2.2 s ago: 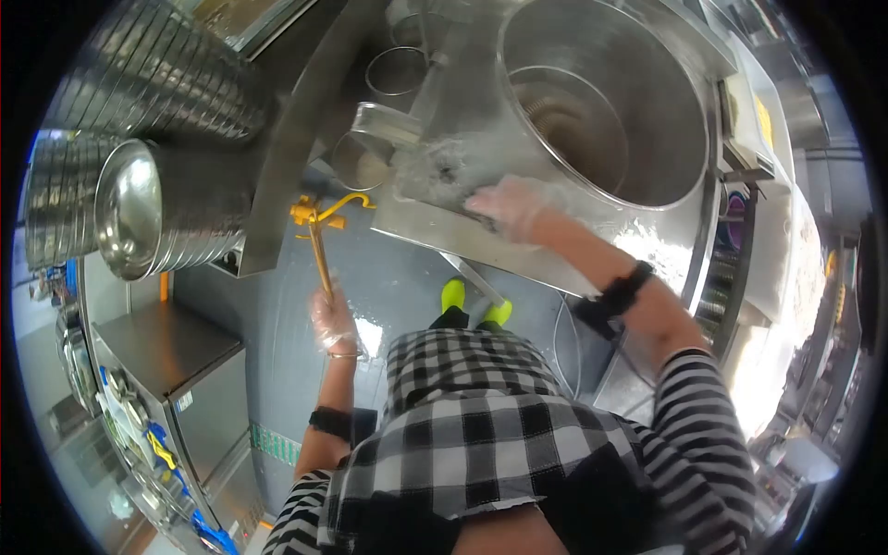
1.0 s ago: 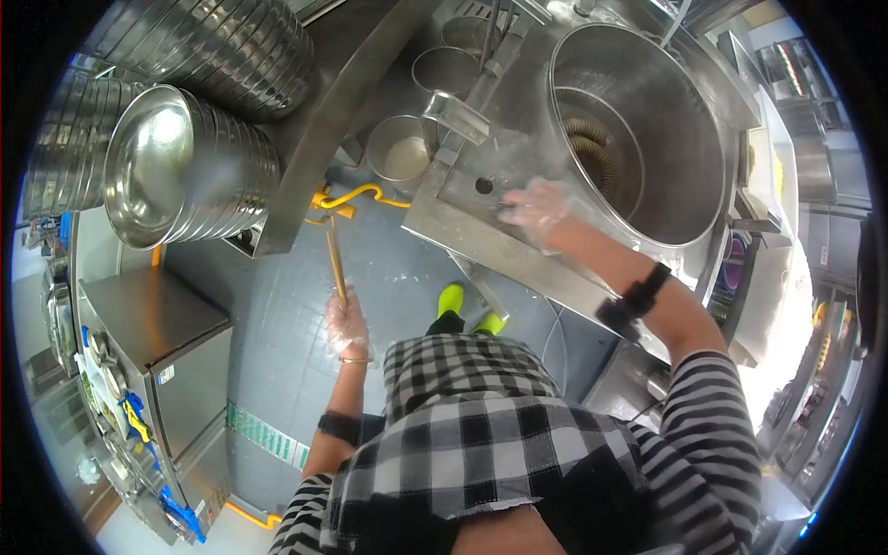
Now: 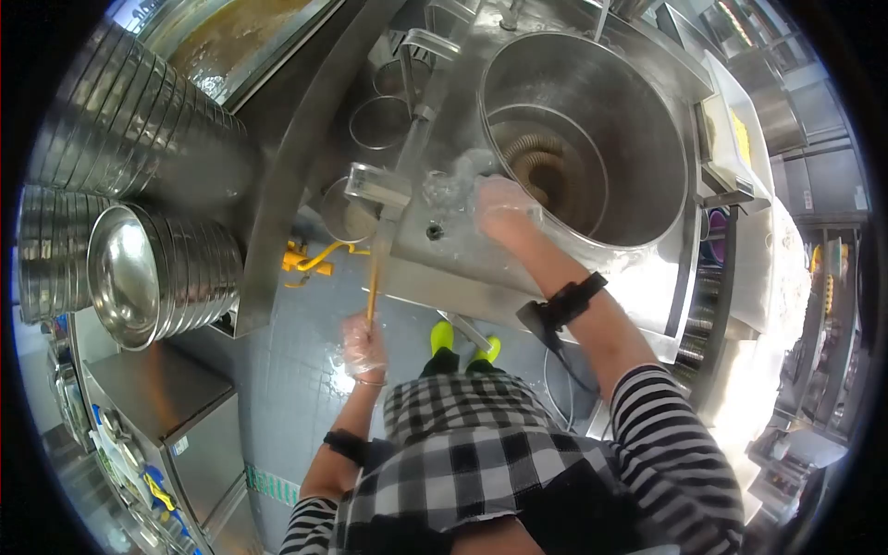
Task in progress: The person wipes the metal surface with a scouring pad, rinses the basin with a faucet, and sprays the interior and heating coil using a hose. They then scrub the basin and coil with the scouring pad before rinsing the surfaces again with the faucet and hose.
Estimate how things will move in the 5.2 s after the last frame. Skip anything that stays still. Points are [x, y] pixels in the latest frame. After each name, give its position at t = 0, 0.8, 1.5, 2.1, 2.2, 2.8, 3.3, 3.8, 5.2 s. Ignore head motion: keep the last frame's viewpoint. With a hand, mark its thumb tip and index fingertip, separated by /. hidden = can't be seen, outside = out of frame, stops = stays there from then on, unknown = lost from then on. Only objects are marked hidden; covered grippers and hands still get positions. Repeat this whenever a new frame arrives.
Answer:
dark steel scouring pad: [484, 176] [426, 162] [598, 314] [608, 420] stops
pair of long wooden chopsticks: [372, 298] [380, 265] [427, 272] [574, 394] [560, 390] [626, 387] [632, 380] stops
clear spray hose with orange connector: [547, 382] [547, 382] [547, 382] [547, 382] [547, 382] [547, 382] [556, 366] [582, 429] [606, 303]
left hand: [374, 319]/[371, 322] [388, 293]/[378, 288] [429, 305]/[415, 309] [564, 403]/[556, 403] [558, 395]/[550, 393] [622, 391]/[624, 388] [563, 385]/[560, 379] [618, 371]/[617, 378] [660, 188]/[660, 190]
right hand: [488, 200]/[491, 199] [442, 169]/[429, 156] [595, 334]/[589, 311] [601, 420]/[609, 411] [601, 423]/[606, 417] [602, 424]/[613, 424] [564, 430]/[563, 436] [590, 488]/[589, 490] [657, 449]/[656, 433]

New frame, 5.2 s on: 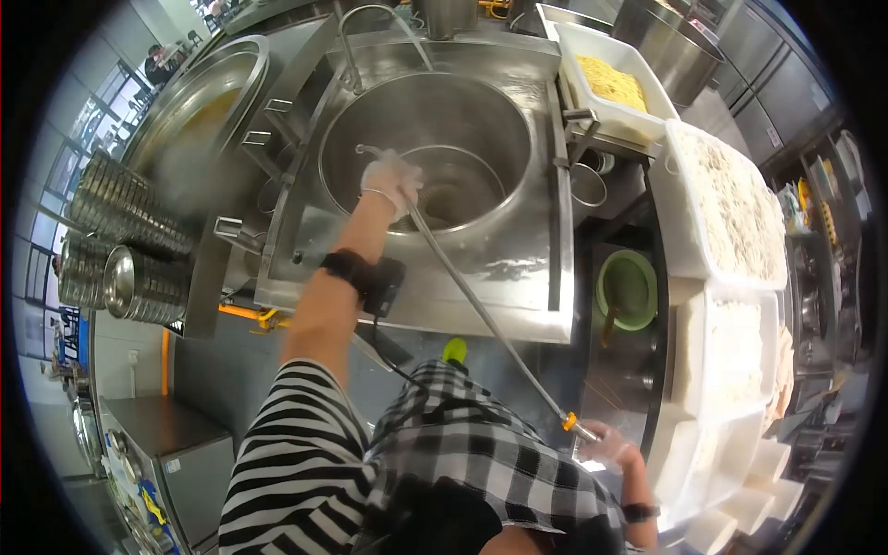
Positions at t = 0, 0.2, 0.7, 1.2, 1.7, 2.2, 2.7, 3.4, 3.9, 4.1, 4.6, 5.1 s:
clear spray hose with orange connector: [469, 294] [478, 303] [487, 269] [452, 262] [452, 262] [442, 250] [412, 252] [430, 280] [447, 193] [438, 190] [440, 203] [489, 247]
left hand: [409, 159]/[405, 160] [421, 156]/[424, 164] [449, 146]/[455, 154] [394, 135]/[393, 143] [460, 117]/[459, 127] [398, 124]/[400, 121] [358, 112]/[360, 115] [372, 160]/[382, 145] [359, 113]/[360, 104] [348, 116]/[348, 106] [364, 127]/[371, 122] [478, 119]/[480, 116]
right hand: [580, 451]/[580, 433] [590, 431]/[589, 413] [616, 399]/[612, 396] [610, 354]/[598, 353] [608, 357]/[595, 352] [599, 346]/[590, 341] [597, 348]/[586, 335] [632, 377]/[630, 357] [656, 327]/[649, 307] [652, 318]/[644, 300] [650, 342]/[644, 327] [604, 421]/[613, 420]

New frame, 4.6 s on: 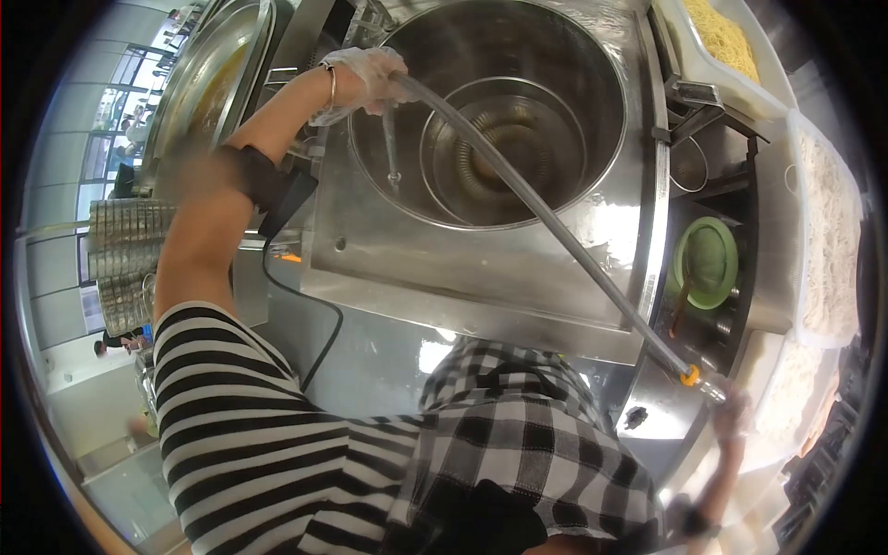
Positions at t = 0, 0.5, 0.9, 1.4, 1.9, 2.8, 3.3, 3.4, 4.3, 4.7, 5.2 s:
clear spray hose with orange connector: [506, 172] [567, 231] [593, 221] [533, 239] [511, 245] [483, 233] [456, 241] [447, 243] [326, 281] [312, 263] [345, 291]
left hand: [388, 101]/[398, 89] [556, 79]/[559, 75] [576, 34]/[562, 34] [537, 113]/[541, 111] [559, 144]/[566, 133] [506, 92]/[536, 110] [494, 127]/[525, 130] [484, 122]/[520, 131] [379, 135]/[406, 148] [294, 147]/[306, 148] [313, 186]/[312, 184]
right hand: [714, 397]/[714, 380] [646, 454]/[655, 451] [647, 449]/[654, 446] [652, 458]/[655, 452] [660, 461]/[660, 456] [678, 442]/[684, 441] [700, 427]/[700, 406] [699, 422]/[698, 402] [667, 385]/[664, 362] [659, 384]/[653, 358] [673, 385]/[668, 358]

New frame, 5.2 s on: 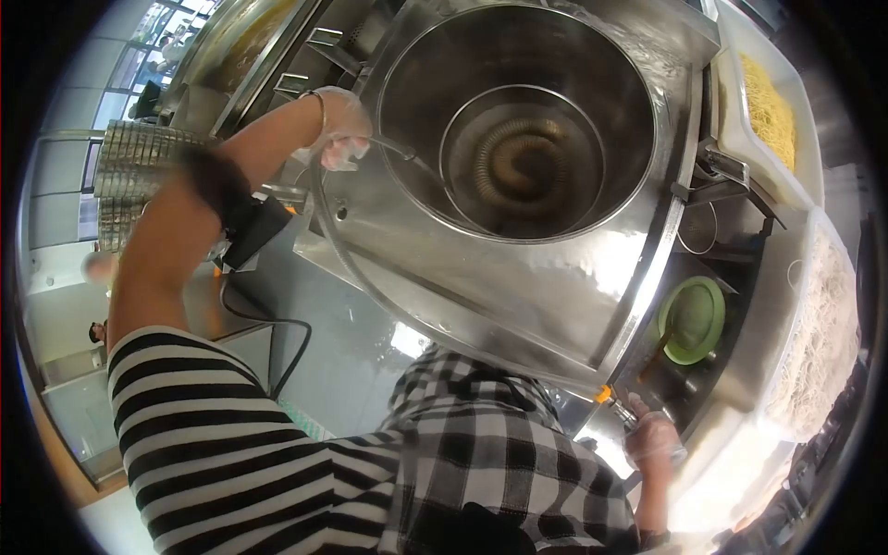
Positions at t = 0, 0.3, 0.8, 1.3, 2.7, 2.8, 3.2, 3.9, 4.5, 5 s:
clear spray hose with orange connector: [351, 266] [432, 288] [481, 272] [478, 277] [520, 239] [521, 230] [522, 235] [521, 254] [500, 263] [500, 243]
left hand: [343, 152]/[341, 149] [421, 148]/[419, 141] [423, 138]/[424, 134] [447, 151]/[446, 143] [483, 82]/[486, 79] [471, 76]/[474, 73] [478, 91]/[478, 86] [517, 105]/[516, 100] [506, 131]/[509, 129] [467, 98]/[465, 97]
right hand: [636, 428]/[637, 401] [654, 444]/[655, 419] [673, 441]/[679, 417] [679, 443]/[680, 423] [634, 450]/[642, 438] [633, 447]/[641, 436] [649, 444]/[654, 436] [673, 437]/[673, 423] [671, 423]/[667, 423] [656, 423]/[659, 414]

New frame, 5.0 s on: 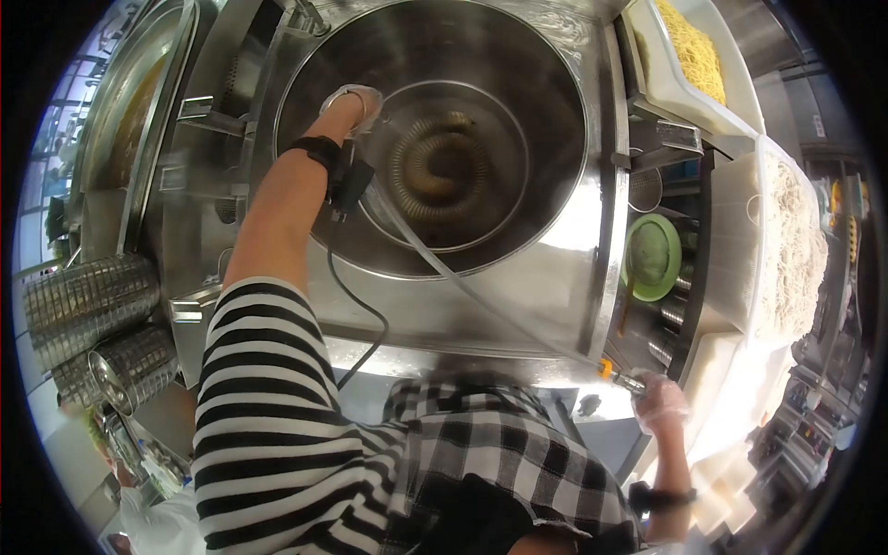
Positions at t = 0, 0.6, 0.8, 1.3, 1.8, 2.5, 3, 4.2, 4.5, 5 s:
dark steel scouring pad: [588, 405] [588, 405] [588, 405] [588, 405] [588, 405] [561, 382] [580, 409] [277, 339] [250, 336] [452, 299]
clear spray hose with orange connector: [437, 264] [472, 265] [515, 307] [554, 350] [525, 371] [525, 371] [525, 371] hidden hidden hidden
left hand: [359, 122]/[357, 120] [423, 113]/[431, 118] [552, 224]/[558, 229] [608, 365]/[603, 365] [536, 348]/[529, 341] [410, 359]/[403, 342] [341, 355]/[316, 348] [277, 324]/[255, 322] [270, 312]/[264, 311] [271, 309]/[266, 315]
right hand: [643, 390]/[644, 379] [621, 414]/[631, 404] [619, 426]/[624, 419] [570, 412]/[572, 403] [571, 394]/[581, 393] [559, 386]/[564, 377] [579, 392]/[586, 366] [326, 316]/[309, 295] [297, 309]/[293, 297] [454, 302]/[459, 274]

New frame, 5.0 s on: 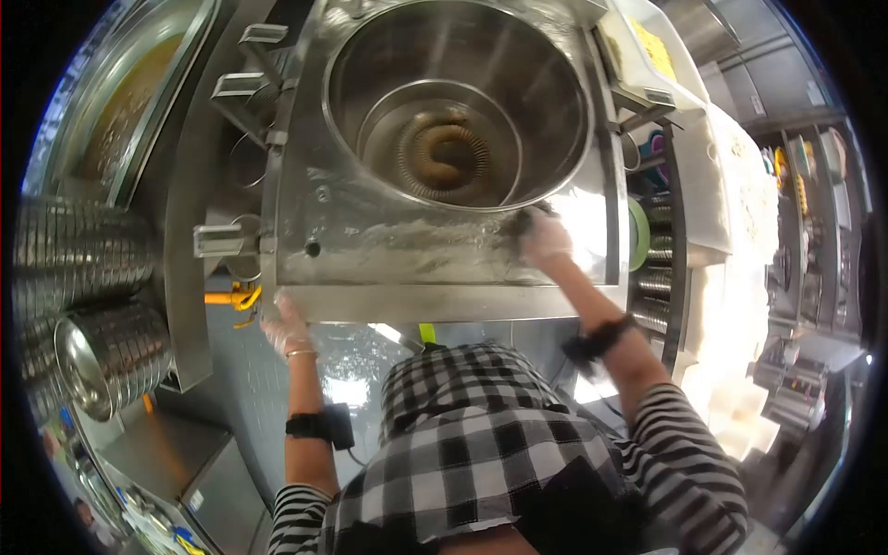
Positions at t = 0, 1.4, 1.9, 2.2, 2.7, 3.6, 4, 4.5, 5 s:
dark steel scouring pad: [530, 222] [595, 128] [567, 46] [556, 33] outside [542, 13] outside [580, 20] outside
left hand: [286, 294]/[274, 307] [270, 290]/[274, 294] [275, 285]/[267, 320] [273, 289]/[268, 321] [275, 277]/[272, 312] [269, 288]/[265, 315] [267, 289]/[266, 315] [273, 286]/[274, 309] [272, 316]/[274, 336]
right hand: [512, 244]/[510, 219] [595, 156]/[588, 148] [565, 56]/[566, 57] [555, 45]/[551, 43] outside [535, 19]/[536, 11] outside [567, 23]/[566, 14] outside

